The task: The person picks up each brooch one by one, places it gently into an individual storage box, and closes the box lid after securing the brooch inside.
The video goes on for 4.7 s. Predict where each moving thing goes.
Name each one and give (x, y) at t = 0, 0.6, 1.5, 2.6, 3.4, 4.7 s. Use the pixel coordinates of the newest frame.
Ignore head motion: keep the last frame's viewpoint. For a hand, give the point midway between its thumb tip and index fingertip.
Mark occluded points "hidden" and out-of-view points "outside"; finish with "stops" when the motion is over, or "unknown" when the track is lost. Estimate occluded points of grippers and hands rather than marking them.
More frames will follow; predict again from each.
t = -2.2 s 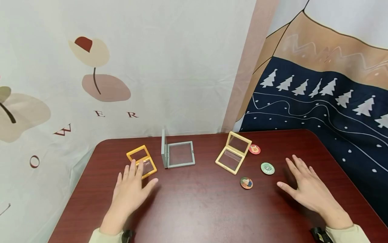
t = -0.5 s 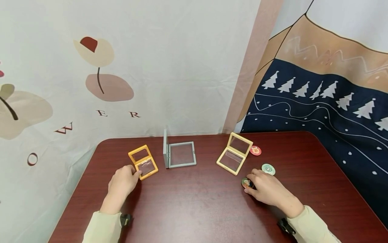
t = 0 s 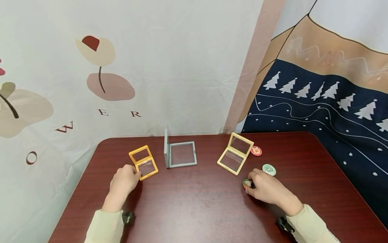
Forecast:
orange hinged display box: (144, 163) (144, 166) (145, 177) (148, 186) stops
multicolored round brooch: (248, 184) (249, 184) (235, 173) (206, 171) (176, 178) (150, 193)
left hand: (132, 177) (132, 181) (131, 191) (132, 198) (134, 199) (135, 198)
right hand: (243, 187) (243, 186) (229, 174) (199, 172) (170, 180) (145, 194)

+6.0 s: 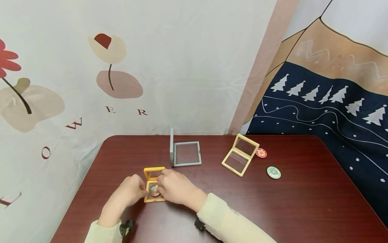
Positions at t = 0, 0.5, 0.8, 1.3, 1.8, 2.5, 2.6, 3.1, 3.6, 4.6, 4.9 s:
right hand: (152, 188) (157, 169) (157, 171) (157, 170) (156, 176) (154, 190) (154, 191) (156, 197) (158, 200) (159, 201) (162, 195)

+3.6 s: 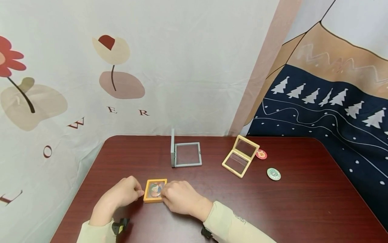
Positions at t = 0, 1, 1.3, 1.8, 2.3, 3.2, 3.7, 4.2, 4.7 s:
left hand: (137, 196) (138, 201) (138, 201) (137, 202) (139, 200) (176, 172) (193, 166) (211, 164) (220, 163)
right hand: (159, 200) (159, 201) (163, 195) (187, 186) (224, 179) (263, 166) (265, 169) (265, 171) (266, 173)

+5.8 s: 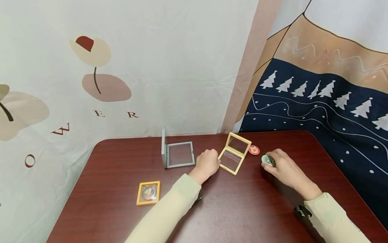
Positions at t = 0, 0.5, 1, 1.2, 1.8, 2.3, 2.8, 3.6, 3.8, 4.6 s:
pale yellow hinged display box: (235, 153) (235, 156) (235, 158) (235, 159) (236, 161) (238, 164) stops
mint green round brooch: (268, 161) (267, 157) (264, 157) (262, 157) (256, 159) (248, 163) (243, 169) (240, 173) stops
left hand: (213, 163) (214, 166) (215, 171) (217, 173) (219, 178) (222, 183) stops
right hand: (260, 160) (259, 157) (256, 157) (254, 157) (248, 158) (240, 163) (235, 170) (232, 173) (235, 169) (246, 147)

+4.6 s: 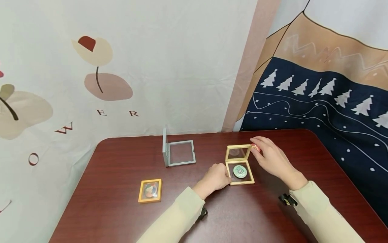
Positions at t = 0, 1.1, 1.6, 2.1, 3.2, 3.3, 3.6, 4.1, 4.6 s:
left hand: (224, 183) (225, 184) (225, 184) (220, 181) (226, 184) (226, 185) (226, 185) (214, 174) (193, 165)
right hand: (247, 145) (247, 158) (247, 172) (247, 180) (249, 184) (249, 185) (249, 185) (248, 181) (256, 159)

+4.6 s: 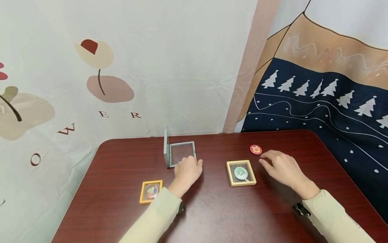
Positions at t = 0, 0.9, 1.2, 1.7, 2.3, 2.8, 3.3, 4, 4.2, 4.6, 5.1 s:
gray hinged display box: (179, 153) (179, 153) (179, 153) (181, 154) (183, 154) (186, 153) (191, 153) (194, 155) (196, 155) (198, 158) (200, 162)
red round brooch: (256, 149) (255, 149) (255, 149) (255, 148) (256, 148) (260, 145) (263, 140) (261, 140) (259, 141) (256, 143) (249, 146)
left hand: (193, 166) (185, 164) (185, 165) (186, 166) (186, 169) (185, 171) (185, 172) (184, 175) (183, 175) (183, 178) (182, 181)
right hand: (257, 160) (251, 144) (249, 146) (248, 148) (250, 149) (254, 147) (257, 139) (254, 140) (252, 141) (249, 142) (242, 146)

